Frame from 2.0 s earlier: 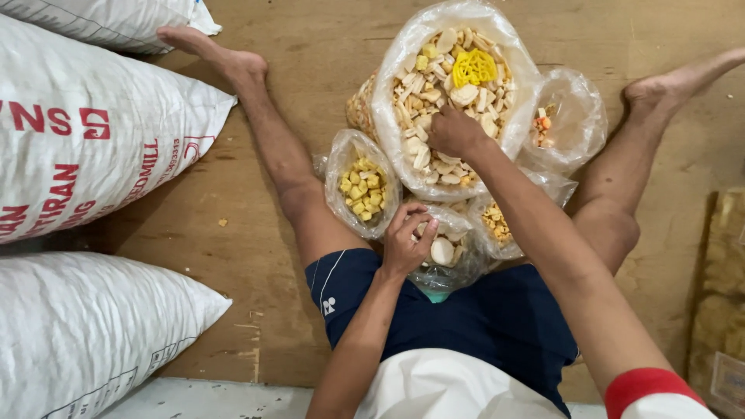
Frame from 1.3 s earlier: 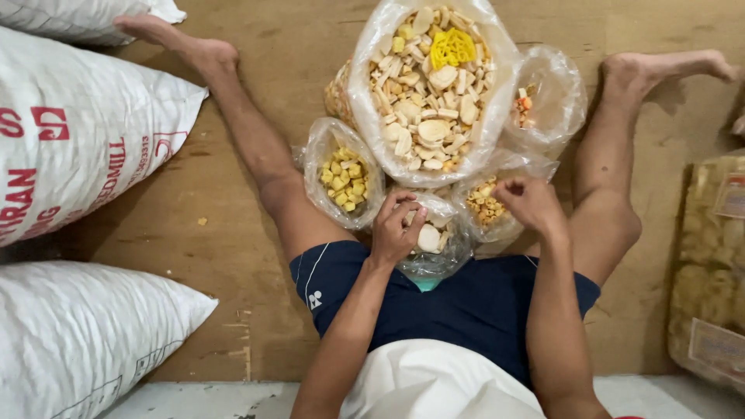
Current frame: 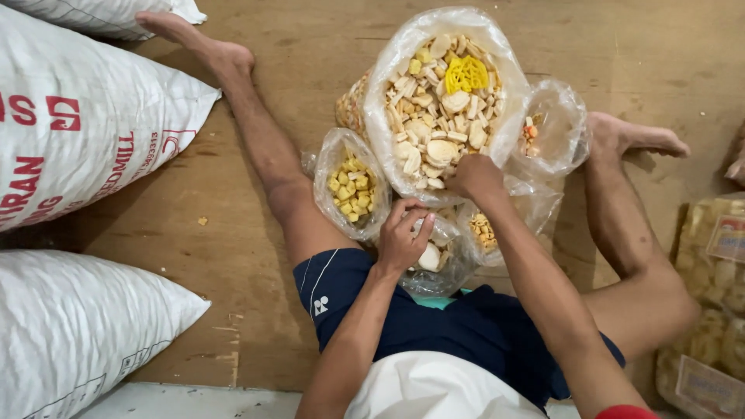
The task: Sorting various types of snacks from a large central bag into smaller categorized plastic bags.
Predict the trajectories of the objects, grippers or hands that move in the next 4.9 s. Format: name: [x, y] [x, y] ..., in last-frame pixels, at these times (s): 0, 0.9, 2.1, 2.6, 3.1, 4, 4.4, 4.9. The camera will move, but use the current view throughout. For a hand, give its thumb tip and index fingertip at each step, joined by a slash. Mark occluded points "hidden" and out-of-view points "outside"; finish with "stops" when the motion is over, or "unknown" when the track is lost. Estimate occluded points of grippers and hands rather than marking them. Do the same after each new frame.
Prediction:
large round cream cracker: [441, 151] [441, 151] [441, 151] [441, 151] [441, 151] [443, 145] [448, 205] [431, 255]
left hand: [432, 214]/[429, 216] [437, 222]/[432, 220] [434, 221]/[430, 211] [420, 221]/[417, 216] [428, 222]/[426, 215] [407, 191]/[402, 184] [417, 225]/[408, 197] [434, 261]/[435, 245]
right hand: [443, 187]/[461, 181] [477, 213]/[474, 196] [483, 201]/[484, 198] [460, 173]/[462, 177] [451, 184]/[467, 186] [450, 164]/[442, 149] [460, 217]/[455, 204] [448, 175]/[446, 155]

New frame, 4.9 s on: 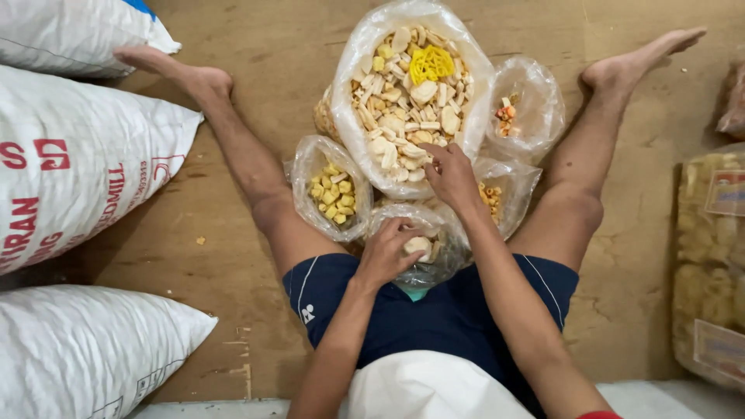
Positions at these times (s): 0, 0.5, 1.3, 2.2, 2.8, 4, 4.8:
small clear bag of white crackers: [421, 248] [421, 248] [421, 248] [421, 248] [421, 248] [421, 248] [409, 238]
large round cream cracker: [417, 247] [413, 212] [412, 241] [414, 245] [414, 245] hidden hidden
left hand: [423, 253]/[422, 237] [419, 236]/[409, 201] [409, 243]/[415, 219] [399, 227]/[405, 210] [397, 220]/[398, 202] [412, 233]/[403, 236] [396, 236]/[382, 207]
right hand: [427, 167]/[423, 147] [416, 220]/[421, 214] [410, 172]/[412, 161] [411, 185]/[414, 178] [423, 204]/[422, 197] [423, 240]/[423, 227] [424, 241]/[421, 214]

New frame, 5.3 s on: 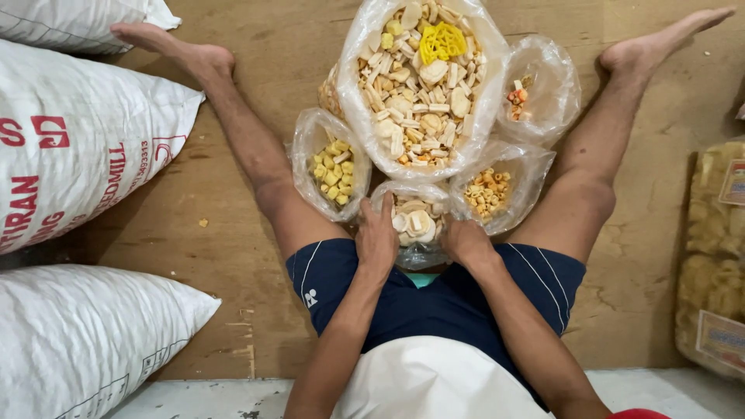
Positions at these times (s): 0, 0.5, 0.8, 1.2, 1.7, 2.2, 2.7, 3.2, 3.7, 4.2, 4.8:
round tan cracker: [432, 123] [432, 123] [432, 123] [432, 123] [432, 123] [426, 122] [429, 142] [409, 237] [409, 237] [409, 237] hidden
round white cracker: hidden hidden hidden [387, 128] [387, 128] [387, 128] [387, 128] [387, 128] [386, 131] [416, 165] [424, 231]
left hand: [385, 226]/[387, 194] [393, 222]/[387, 191] [397, 212]/[389, 200] [409, 214]/[411, 210] [410, 207]/[412, 203] [405, 210]/[407, 208] [402, 209]/[404, 206] [405, 203]/[407, 200] [402, 204]/[404, 203] [393, 200]/[399, 199] [416, 216]/[406, 220]
right hand: [442, 234]/[444, 221] [440, 222]/[452, 214] [417, 191]/[422, 185] [390, 157]/[390, 135] [445, 216]/[438, 188] [422, 138]/[436, 122] [427, 159]/[440, 147] [413, 188]/[410, 175] [386, 144]/[398, 133] [416, 181]/[427, 164] [424, 233]/[421, 218]

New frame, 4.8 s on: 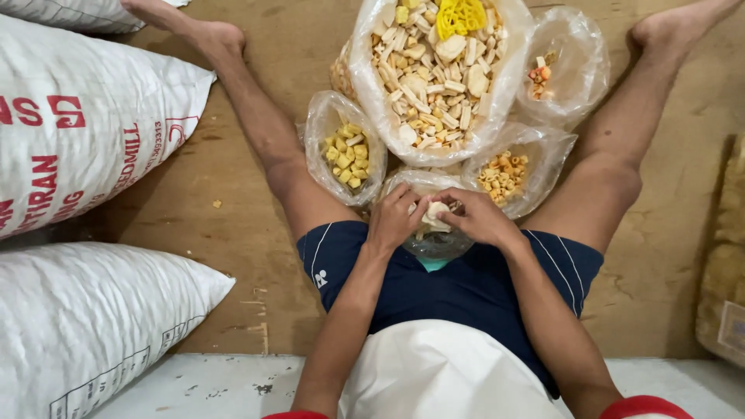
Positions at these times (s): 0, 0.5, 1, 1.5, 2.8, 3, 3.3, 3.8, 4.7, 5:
left hand: [429, 198]/[419, 202] [429, 213]/[427, 211] [426, 209]/[422, 205] [430, 214]/[419, 211] [413, 193]/[420, 183] [412, 191]/[418, 184] [409, 190]/[416, 183] [406, 190]/[415, 180] [405, 189]/[410, 175] [404, 188]/[410, 176]
right hand: [437, 215]/[434, 199] [444, 226]/[444, 218] [440, 219]/[443, 211] [438, 217]/[447, 214] [457, 149]/[458, 139] [456, 132]/[451, 119] [452, 136]/[447, 126] [438, 147]/[434, 137] [436, 138]/[428, 119] [426, 134]/[418, 120]

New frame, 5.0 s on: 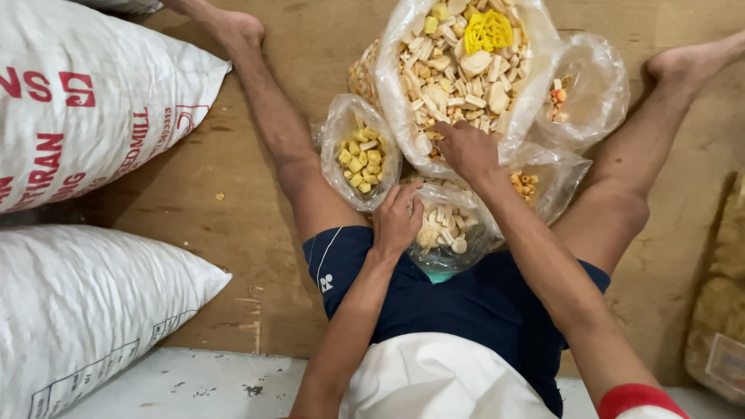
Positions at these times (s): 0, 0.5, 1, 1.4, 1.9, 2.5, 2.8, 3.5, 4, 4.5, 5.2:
small white cracker piece: [424, 144] [424, 144] [424, 144] [424, 144] [424, 144] hidden hidden [533, 180] [519, 203] hidden hidden
right hand: [439, 146]/[431, 131] [439, 133]/[443, 128] [444, 135]/[446, 125] [447, 129]/[458, 121] [519, 197]/[520, 179] [428, 158]/[416, 137] [420, 152]/[420, 141] [521, 186]/[524, 177] [509, 214]/[506, 196] [464, 165]/[456, 149] [470, 175]/[467, 135]

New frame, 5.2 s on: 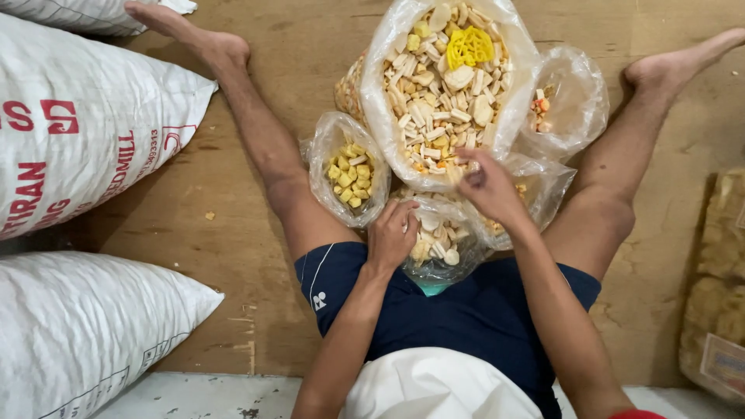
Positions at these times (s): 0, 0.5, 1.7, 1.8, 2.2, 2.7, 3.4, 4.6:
yellow cube snack: [440, 142] [440, 142] [442, 150] [446, 152] [434, 207] [428, 212] hidden hidden
left hand: [412, 214]/[419, 206] [416, 218]/[424, 214] [414, 216]/[422, 212] [413, 214]/[419, 209] [438, 222]/[428, 199] [431, 220]/[424, 206] [371, 192]/[331, 183] [404, 203]/[393, 182]
right hand: [459, 189]/[454, 149] [457, 167]/[449, 149] [442, 163]/[450, 161] [445, 162]/[456, 159] [434, 215]/[433, 200] [429, 221]/[426, 201] [459, 193]/[463, 180] [436, 152]/[451, 140]

